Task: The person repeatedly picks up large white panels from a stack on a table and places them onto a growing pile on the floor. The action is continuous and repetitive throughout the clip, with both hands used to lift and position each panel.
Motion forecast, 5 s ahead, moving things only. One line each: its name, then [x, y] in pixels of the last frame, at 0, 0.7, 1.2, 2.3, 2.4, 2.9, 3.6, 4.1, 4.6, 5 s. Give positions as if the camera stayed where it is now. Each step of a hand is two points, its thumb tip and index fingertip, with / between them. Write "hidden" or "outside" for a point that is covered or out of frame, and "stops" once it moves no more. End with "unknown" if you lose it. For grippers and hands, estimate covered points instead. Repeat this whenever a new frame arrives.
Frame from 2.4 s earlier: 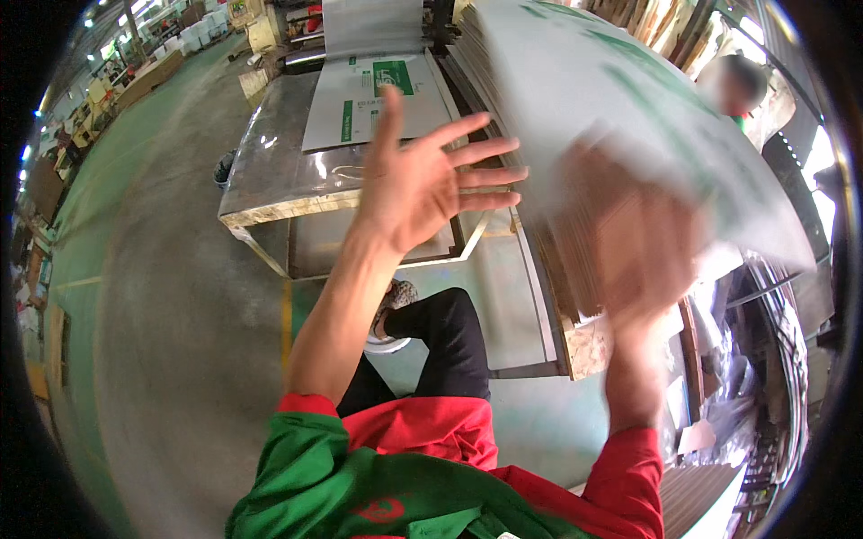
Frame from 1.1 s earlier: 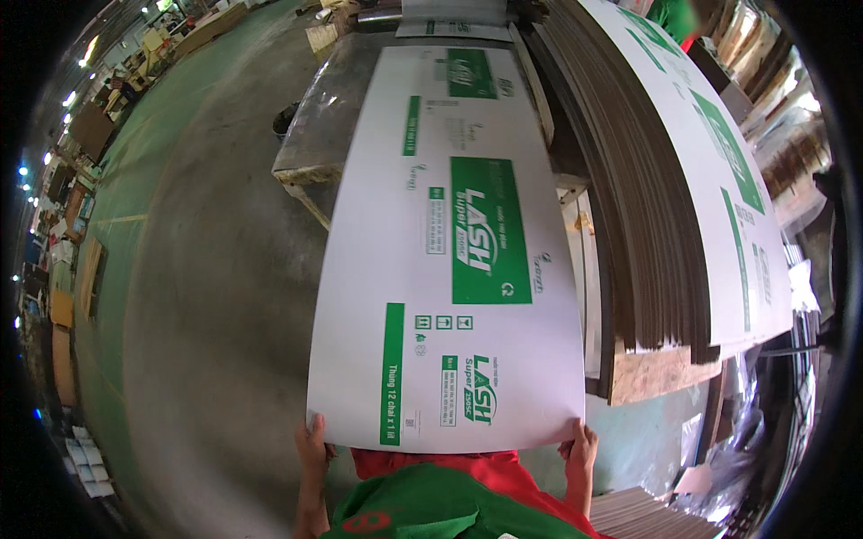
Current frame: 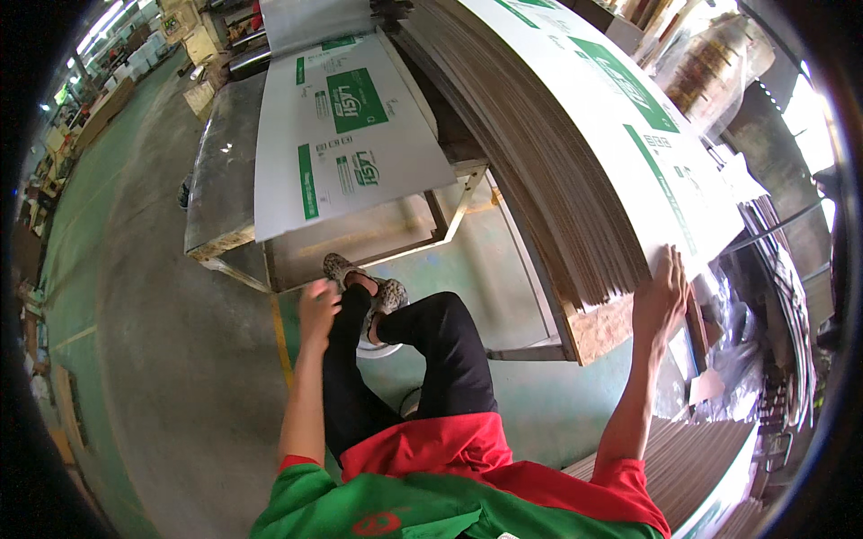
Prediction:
white cardboard panel with green print: [614, 101] [475, 198] [327, 233] [342, 164] [343, 153] [349, 123] stops
white cardboard panel with green print: hidden [605, 98] [605, 98] [605, 98] [605, 98] [605, 98] [648, 97] [459, 204] [378, 258] [400, 289]
left hand: [331, 283]/[324, 280] [241, 384]/[254, 380] [273, 437]/[253, 413] [272, 334]/[265, 335] [271, 317]/[265, 319] [313, 275]/[288, 263] [647, 244]/[659, 248] [324, 475]/[325, 459] [317, 451]/[322, 451] [346, 490]/[325, 478]
right hand: [645, 273]/[672, 244] [683, 364]/[675, 350] [530, 340]/[532, 320] [504, 273]/[506, 264] [496, 258]/[498, 251] [606, 247]/[649, 217] [717, 267]/[722, 238] [674, 363]/[694, 351] [554, 380]/[558, 360] [583, 406]/[582, 387]

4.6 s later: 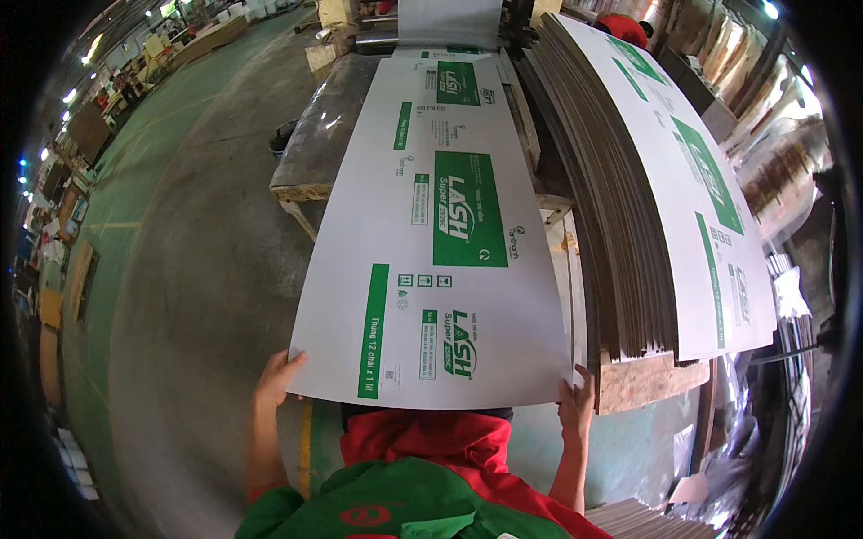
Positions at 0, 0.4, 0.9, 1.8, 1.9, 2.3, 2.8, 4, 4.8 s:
white cardboard panel with green print: [442, 213] [452, 243] [454, 167] [500, 151] [500, 151] [500, 151] [500, 151] hidden hidden
white cardboard panel with green print: [685, 172] [685, 172] [685, 172] [748, 234] [745, 275] [635, 269] [432, 235] [453, 147] [425, 104]
left hand: [304, 356]/[308, 362] [309, 410]/[294, 391] [333, 274]/[323, 272] [535, 322]/[537, 303] [548, 309]/[587, 324] [383, 400]/[396, 391] [311, 383]/[317, 390] [342, 256]/[331, 249] [519, 283]/[514, 265]
right hand: [557, 386]/[568, 369] [574, 428]/[580, 409] [565, 303]/[566, 294] [753, 333]/[768, 307] [658, 377]/[681, 348] [709, 460]/[707, 441] [584, 386]/[589, 368] [557, 285]/[558, 275] [690, 318]/[702, 306]

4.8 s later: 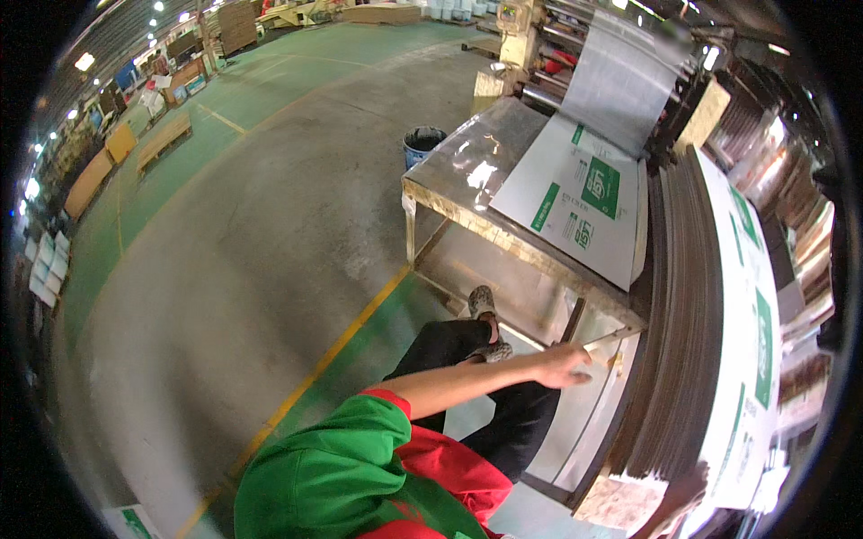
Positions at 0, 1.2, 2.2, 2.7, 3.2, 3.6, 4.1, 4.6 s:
white cardboard panel with green print: [742, 337] [543, 263] [585, 220] [637, 200] stops
white cardboard panel with green print: hidden [746, 337] [746, 337] [746, 337] [731, 347] [678, 317] [574, 244] [541, 287]
left hand: [582, 379]/[583, 362] [376, 301]/[380, 303] [424, 262]/[411, 256] [482, 258]/[481, 239] [613, 411]/[617, 411] [522, 330]/[526, 329] [357, 302]/[359, 306] [320, 370]/[320, 367]
right hand: [691, 469]/[705, 463] [587, 453]/[597, 439] [599, 400]/[601, 394] [650, 398]/[690, 387] [632, 465]/[657, 446] outside [607, 466]/[617, 457] [541, 510]/[547, 501]

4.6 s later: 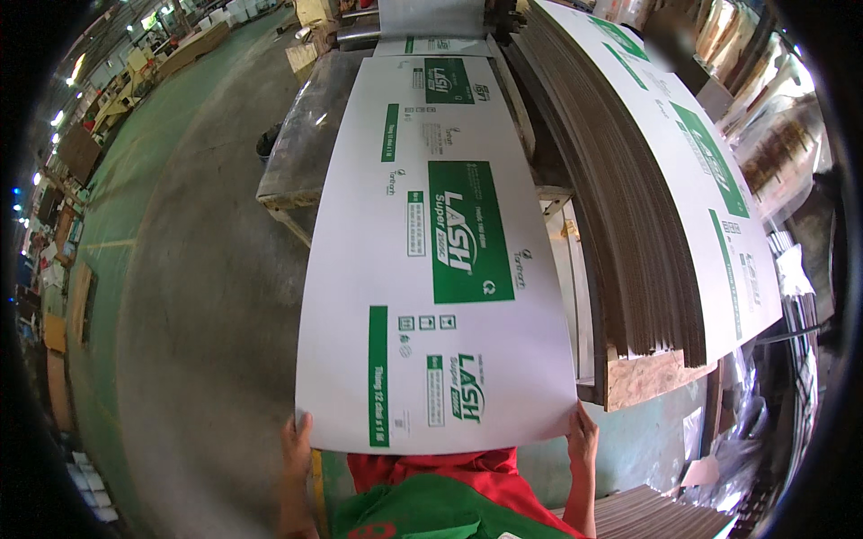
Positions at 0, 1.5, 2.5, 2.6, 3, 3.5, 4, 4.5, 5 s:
white cardboard panel with green print: [434, 229] [429, 46] [429, 46] [429, 46] [429, 46] hidden hidden hidden hidden
white cardboard panel with green print: [688, 162] [700, 178] [434, 202] [431, 215] [444, 249] [448, 166] [449, 129] [435, 40] [435, 40]
white cardboard panel with green print: hidden hidden [688, 164] [688, 164] [688, 164] [688, 164] [688, 164] [684, 190] [608, 227]
left hand: [307, 417]/[308, 412] [560, 312]/[558, 307] [295, 356]/[300, 353] [304, 367]/[305, 359] [317, 438]/[304, 414] [327, 321]/[315, 312] [343, 248]/[326, 234] [533, 326]/[540, 331] [359, 394]/[363, 386]
right hand: [572, 417]/[575, 403] [686, 348]/[694, 336] [588, 373]/[581, 364] [580, 380]/[573, 371] [581, 434]/[582, 417] [571, 332]/[572, 320] [581, 286]/[599, 257] [638, 375]/[657, 349] [723, 420]/[715, 408]

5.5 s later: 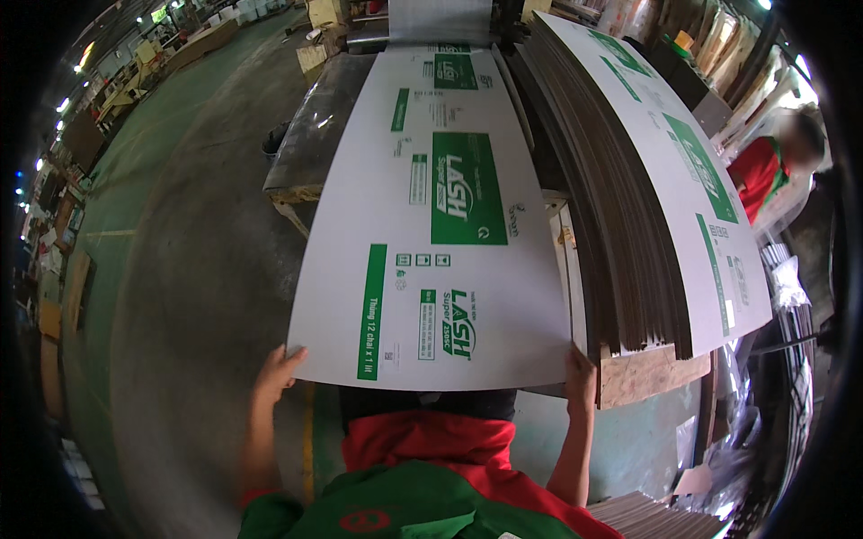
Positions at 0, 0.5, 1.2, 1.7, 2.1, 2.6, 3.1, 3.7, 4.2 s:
white cardboard panel with green print: [438, 195] [439, 193] [449, 136] [459, 117] [459, 117] [459, 117] [459, 117] [459, 117] hidden
white cardboard panel with green print: [677, 168] [677, 168] [677, 168] [677, 168] [649, 191] [543, 195] [423, 214] [439, 242] [441, 167]
left hand: [305, 349]/[299, 349] [288, 388]/[277, 368] [329, 261]/[319, 257] [367, 260]/[355, 246] [549, 336]/[560, 314] [347, 331]/[356, 323] [305, 360]/[306, 360] [315, 399]/[300, 377] [332, 287]/[318, 277]
right hand: [572, 352]/[574, 340] [572, 404]/[575, 397] [555, 279]/[556, 275] [631, 305]/[667, 279] [592, 366]/[608, 340] [682, 390]/[674, 379] [551, 364]/[555, 347] [565, 407]/[570, 393] [551, 296]/[554, 287]

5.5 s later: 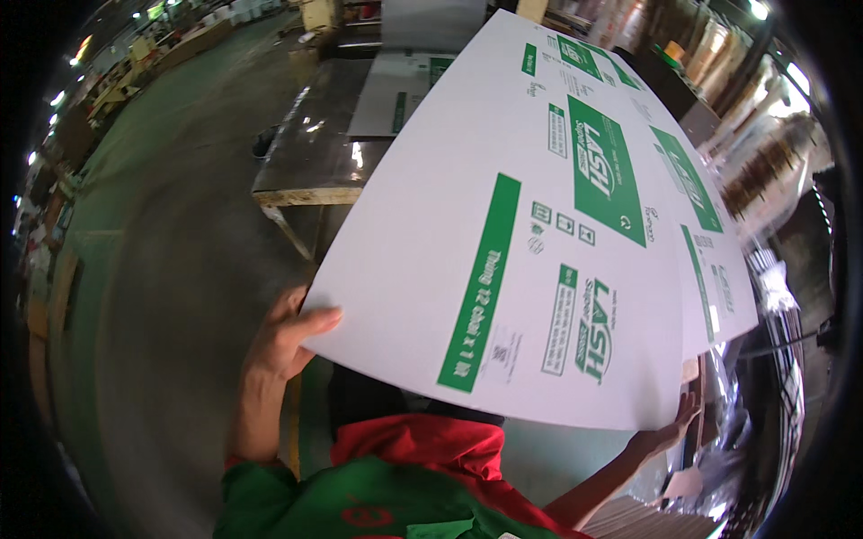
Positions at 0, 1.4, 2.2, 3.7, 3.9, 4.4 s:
white cardboard panel with green print: [560, 195] [442, 193] [433, 56] stops
white cardboard panel with green print: [692, 195] [692, 195] [692, 195] [420, 194] [433, 226] [439, 220]
left hand: [334, 309]/[349, 295] [306, 356]/[291, 346] [348, 266]/[336, 250] [274, 356]/[265, 334] [303, 398]/[293, 378] [303, 378]/[293, 364]
right hand: [699, 400]/[694, 389] [560, 363]/[562, 353] [601, 298]/[645, 271] [571, 357]/[574, 339] [572, 391]/[574, 376] [569, 386]/[570, 374]

